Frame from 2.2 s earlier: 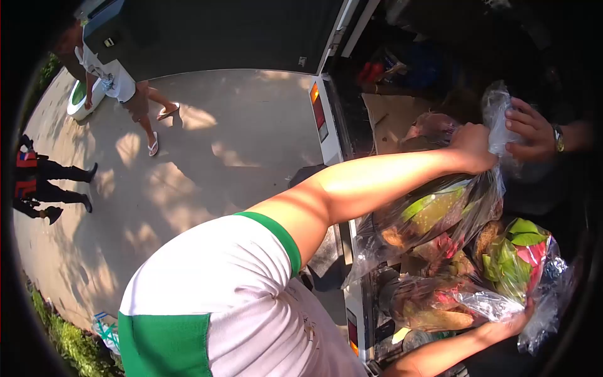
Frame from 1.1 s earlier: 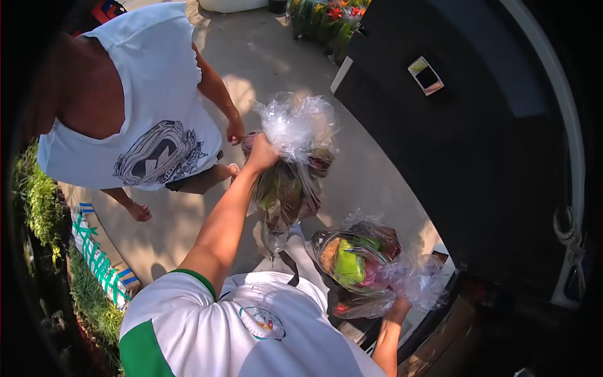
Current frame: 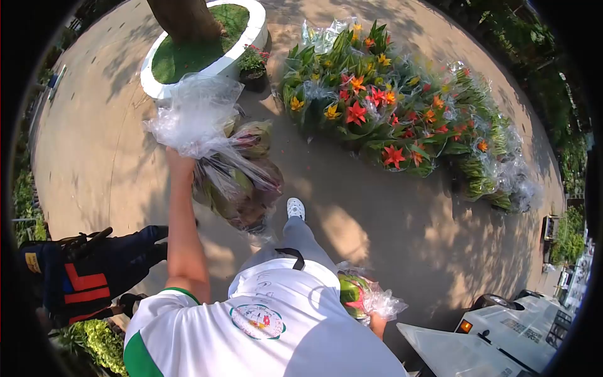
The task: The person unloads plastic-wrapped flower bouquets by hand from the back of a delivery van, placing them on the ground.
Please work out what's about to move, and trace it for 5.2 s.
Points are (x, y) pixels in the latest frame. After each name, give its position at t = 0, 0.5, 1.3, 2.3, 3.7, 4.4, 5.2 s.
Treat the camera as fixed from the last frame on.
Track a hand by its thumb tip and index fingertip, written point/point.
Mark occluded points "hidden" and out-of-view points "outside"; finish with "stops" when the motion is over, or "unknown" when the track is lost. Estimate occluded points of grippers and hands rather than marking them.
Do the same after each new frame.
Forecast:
plastic-wrapped bundle of dark-leaved plants: (226, 158) (196, 43) outside outside (448, 74) (446, 44) (446, 44)
plastic-wrapped bundle of green and red plants: (363, 296) (397, 203) (397, 27) (418, 16) (421, 45) (421, 45) hidden
left hand: (196, 137)/(187, 127) (179, 28)/(170, 22) outside outside (444, 73)/(450, 80) (391, 21)/(400, 29) (333, 95)/(337, 106)
right hand: (370, 309)/(374, 304) (436, 230)/(439, 228) (452, 18)/(453, 23) (432, 20)/(436, 28) (365, 19)/(355, 21) (252, 18)/(243, 24) (217, 40)/(220, 38)

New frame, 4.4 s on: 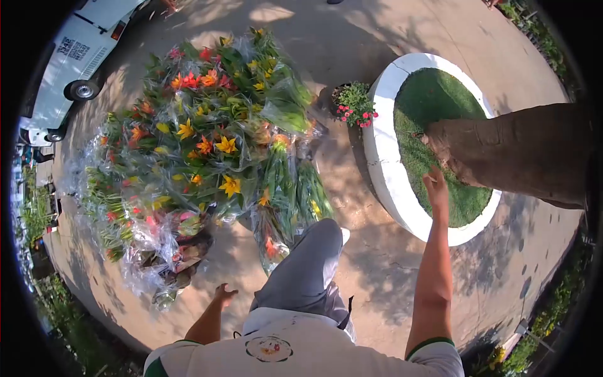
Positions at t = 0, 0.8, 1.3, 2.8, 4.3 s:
left hand: (232, 289)/(221, 281) (242, 7)/(237, 4) (271, 104)/(267, 111) (131, 16)/(132, 18) (92, 27)/(92, 28)
right hand: (427, 181)/(435, 172) (455, 162)/(454, 167) outside outside (146, 6)/(148, 6)

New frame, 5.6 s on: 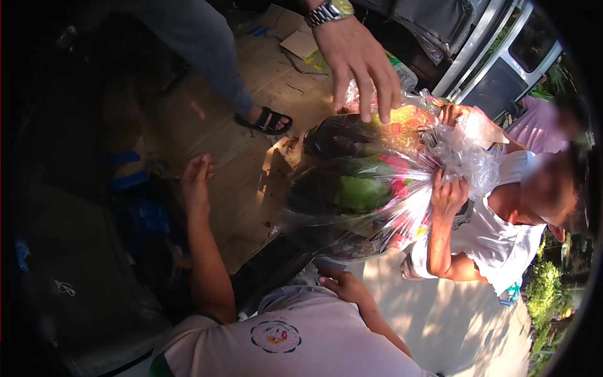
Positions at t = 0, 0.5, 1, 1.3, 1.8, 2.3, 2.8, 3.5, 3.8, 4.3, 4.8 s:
left hand: (204, 157)/(207, 156) (206, 156)/(211, 156) (225, 150)/(229, 149) (232, 157)/(235, 156) (213, 196)/(216, 195) (207, 191)/(210, 190) (214, 171)/(217, 168) (218, 165)/(222, 164) (216, 161)/(220, 159) (212, 167)/(217, 167) (209, 163)/(213, 163)
right hand: (322, 280)/(320, 271) (315, 277)/(316, 264) (343, 262)/(344, 254) (366, 252)/(366, 246) (379, 221)/(378, 214) (366, 223)/(365, 216) (377, 216)/(377, 209) (379, 218)/(380, 212) (381, 215)/(382, 207) (383, 213)/(385, 207) (383, 210)/(385, 203)

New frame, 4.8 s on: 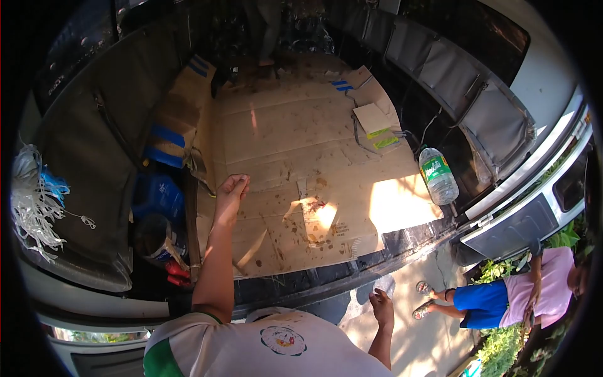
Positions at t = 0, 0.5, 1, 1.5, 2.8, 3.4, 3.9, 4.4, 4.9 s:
plastic-wrapped bundle of green and pink plants: hidden hidden hidden hidden (269, 131) (293, 221) (329, 334) outside hidden
plastic-wrapped bundle of pink-leaved plants: hidden hidden hidden hidden hidden (381, 181) (387, 185) (398, 255) (312, 372)
left hand: (244, 176)/(248, 178) (247, 174)/(251, 175) (240, 180)/(245, 182) (234, 182)/(238, 184) (259, 56)/(244, 46) (241, 148)/(233, 145) (210, 291)/(208, 283) outside outside
right hand: (371, 294)/(376, 290) (373, 295)/(378, 290) (373, 295)/(378, 290) (378, 289)/(383, 284) (407, 118)/(435, 108) (392, 127)/(413, 114) (409, 143)/(423, 125) (376, 227)/(381, 191) (295, 365)/(274, 356)

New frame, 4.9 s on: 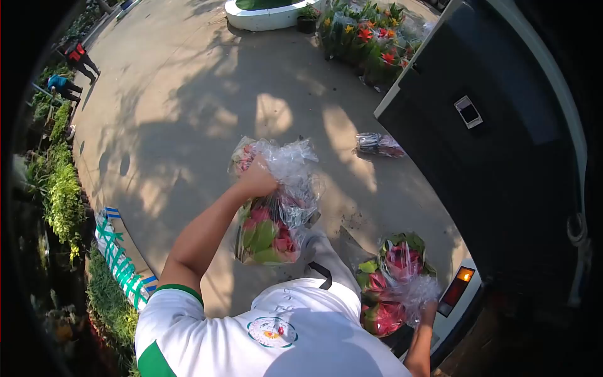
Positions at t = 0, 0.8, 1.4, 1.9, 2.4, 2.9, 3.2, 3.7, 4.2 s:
plastic-wrapped bundle of green and pink plants: (273, 203) (214, 52) (276, 16) (295, 16) (292, 16) (328, 8) hidden hidden hidden
plastic-wrapped bundle of pink-leaved plants: (396, 285) (314, 113) (306, 33) (324, 21) (324, 21) (324, 21) hidden hidden hidden
left hand: (277, 176)/(284, 168) (192, 56)/(190, 56) (259, 30)/(256, 30) (289, 29)/(287, 18) (309, 13)/(300, 8) (291, 97)/(300, 109) (292, 86)/(296, 96) (357, 180)/(362, 183) (383, 268)/(384, 267)
right hand: (418, 285)/(431, 275) (332, 108)/(337, 106) (312, 38)/(316, 39) (313, 40)/(329, 38) (268, 131)/(269, 140) (239, 145)/(237, 150) (230, 115)/(229, 117) (231, 223)/(231, 224) (279, 283)/(279, 284)

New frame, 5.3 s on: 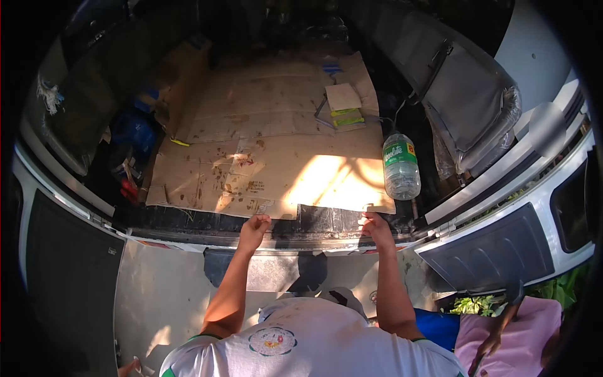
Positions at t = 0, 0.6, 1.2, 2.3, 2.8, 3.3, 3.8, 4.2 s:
left hand: (268, 223)/(268, 222) (244, 173)/(234, 171) (269, 145)/(254, 134) (295, 246)/(273, 222) (289, 243)/(270, 222) stops
right hand: (365, 222)/(364, 215) (383, 142)/(386, 135) (366, 133)/(366, 130) unknown

